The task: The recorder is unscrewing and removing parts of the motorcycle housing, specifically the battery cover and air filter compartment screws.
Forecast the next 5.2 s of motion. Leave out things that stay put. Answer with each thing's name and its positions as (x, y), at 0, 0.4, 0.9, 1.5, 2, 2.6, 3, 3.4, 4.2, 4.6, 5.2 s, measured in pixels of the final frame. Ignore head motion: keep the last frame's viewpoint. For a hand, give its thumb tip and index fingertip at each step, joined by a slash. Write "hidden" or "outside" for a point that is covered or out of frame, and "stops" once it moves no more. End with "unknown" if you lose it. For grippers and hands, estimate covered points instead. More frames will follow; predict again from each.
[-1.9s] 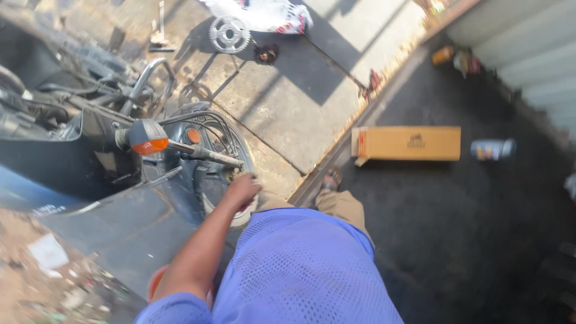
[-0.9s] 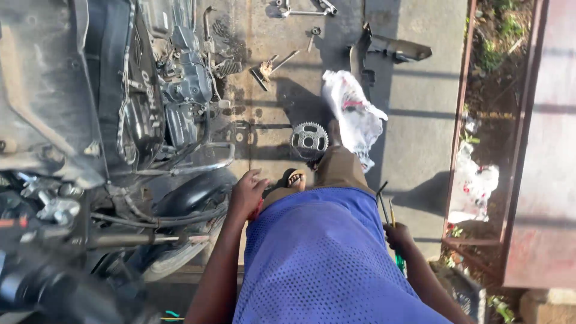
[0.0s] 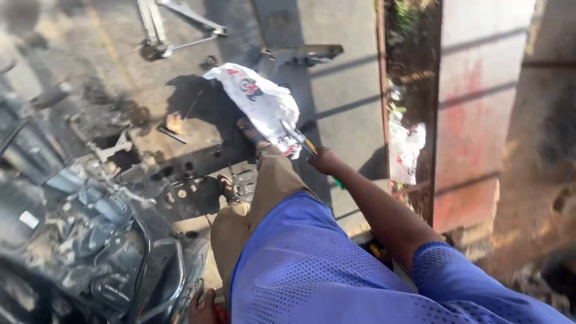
metal T-handle socket wrench: (297, 139) (301, 154) (260, 142) (106, 112) outside (216, 169) (233, 101) (235, 96) (233, 62) (233, 45) hidden
green-handled screwdriver with yellow shaft: (322, 162) (321, 175) (290, 158) (148, 102) (59, 179) (232, 171) (250, 119) (238, 102) (243, 67) (245, 49) hidden
red rag: (221, 314) (189, 299) (170, 306) (210, 296) outside (212, 307) hidden hidden hidden hidden hidden
white plastic bag with red printed logo: (261, 103) (261, 103) (261, 103) (261, 103) (261, 103) (261, 103) (261, 103) (261, 103) (239, 69) (223, 44) (211, 55)
left hand: (212, 289)/(205, 283) (183, 266)/(174, 262) (146, 286)/(147, 283) (175, 299)/(180, 291) outside (194, 276)/(209, 283) (184, 231)/(184, 236) (169, 156)/(166, 156) (181, 164)/(177, 168) (180, 175)/(174, 178) (168, 167)/(163, 170)
right hand: (308, 159)/(316, 153) (305, 171)/(315, 170) (271, 159)/(282, 160) (134, 119)/(148, 109) (43, 198)/(67, 186) (229, 187)/(241, 183) (237, 128)/(242, 110) (221, 105)/(229, 93) unknown

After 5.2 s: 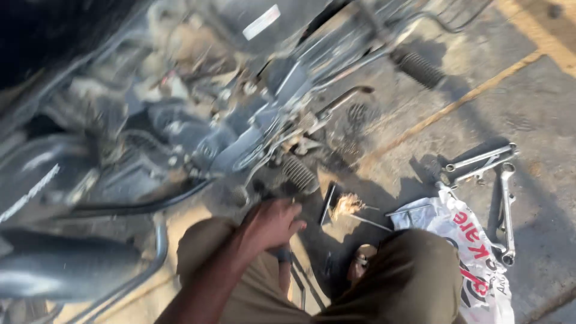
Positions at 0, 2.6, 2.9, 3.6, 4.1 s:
left hand: (305, 228)/(295, 217) outside outside outside outside
right hand: (439, 220)/(444, 220) outside outside outside outside

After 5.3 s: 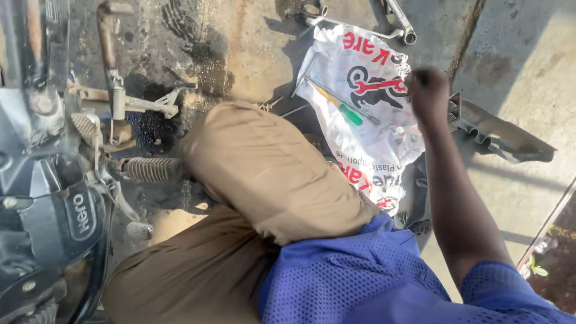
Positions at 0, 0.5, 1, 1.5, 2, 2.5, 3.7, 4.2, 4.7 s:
metal T-handle socket wrench: (331, 94) (329, 86) (363, 90) (375, 105) hidden hidden hidden hidden hidden
red rag: hidden hidden hidden (285, 135) outside outside outside outside outside
right hand: (402, 72)/(401, 74) (350, 95)/(347, 91) (351, 88)/(355, 86) (409, 127)/(390, 102) unknown

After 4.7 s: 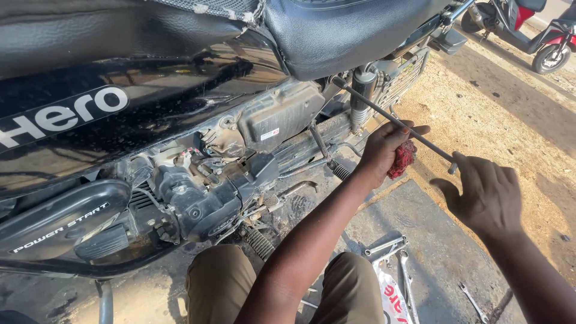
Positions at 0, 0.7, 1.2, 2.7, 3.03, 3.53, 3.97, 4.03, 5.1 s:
metal T-handle socket wrench: (396, 122) (393, 121) (394, 121) (389, 124) (386, 121) (387, 124) (381, 115) (387, 113) hidden
red rag: (402, 158) (402, 157) (403, 158) (402, 157) (400, 155) (403, 155) hidden hidden (257, 287)
left hand: (405, 127)/(413, 126) (405, 123)/(412, 126) (407, 123)/(412, 127) (400, 127)/(405, 130) (400, 126)/(404, 126) (399, 123)/(385, 117) (499, 138)/(472, 158) (497, 142)/(467, 159) (258, 283)/(257, 288)
right hand: (445, 169)/(460, 163) (453, 169)/(472, 156) (453, 164)/(469, 153) (442, 173)/(446, 173) (438, 169)/(444, 166) (423, 159)/(429, 152) (411, 152)/(416, 134) (440, 137)/(426, 129) unknown

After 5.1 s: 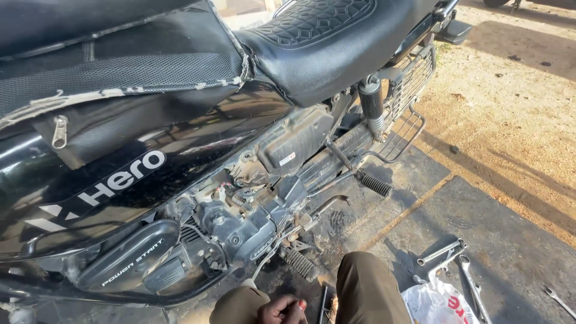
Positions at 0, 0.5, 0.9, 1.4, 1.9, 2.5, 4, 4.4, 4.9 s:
red rag: (301, 307) (219, 313) outside outside (109, 290) (291, 287) (277, 196) (271, 205) (241, 192)
black motorcycle side cover with dusty underside: hidden outside outside outside (328, 204) (317, 207) (314, 148) (314, 143) (319, 142)
left hand: (302, 303)/(302, 308) (305, 302)/(300, 302) outside unknown

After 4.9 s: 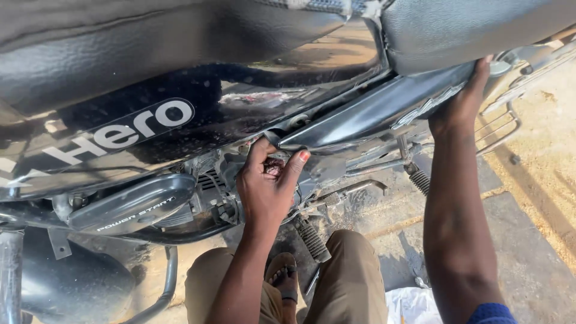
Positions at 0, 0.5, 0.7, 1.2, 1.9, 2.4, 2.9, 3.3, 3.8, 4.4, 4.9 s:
green-handled screwdriver with yellow shaft: outside outside outside outside outside outside outside outside (367, 229) (358, 202) (356, 203)
red rag: (273, 167) (282, 163) (290, 166) (299, 228) (307, 283) outside outside outside outside stops
black motorcycle side cover with dusty underside: (378, 112) (382, 108) (388, 117) (437, 148) outside outside outside stops
left hand: (306, 153)/(280, 146) (314, 152)/(290, 144) (321, 158)/(295, 141) (375, 187)/(342, 147) (308, 249)/(302, 238) (291, 299)/(293, 282) outside outside (337, 185)/(336, 173) (331, 159)/(330, 147) (349, 186)/(364, 188)
right hand: (492, 60)/(477, 47) (492, 55)/(469, 39) (493, 55)/(463, 42) (522, 129)/(482, 109) outside outside outside outside (376, 255)/(375, 235) (367, 224)/(367, 208) (377, 215)/(368, 225)

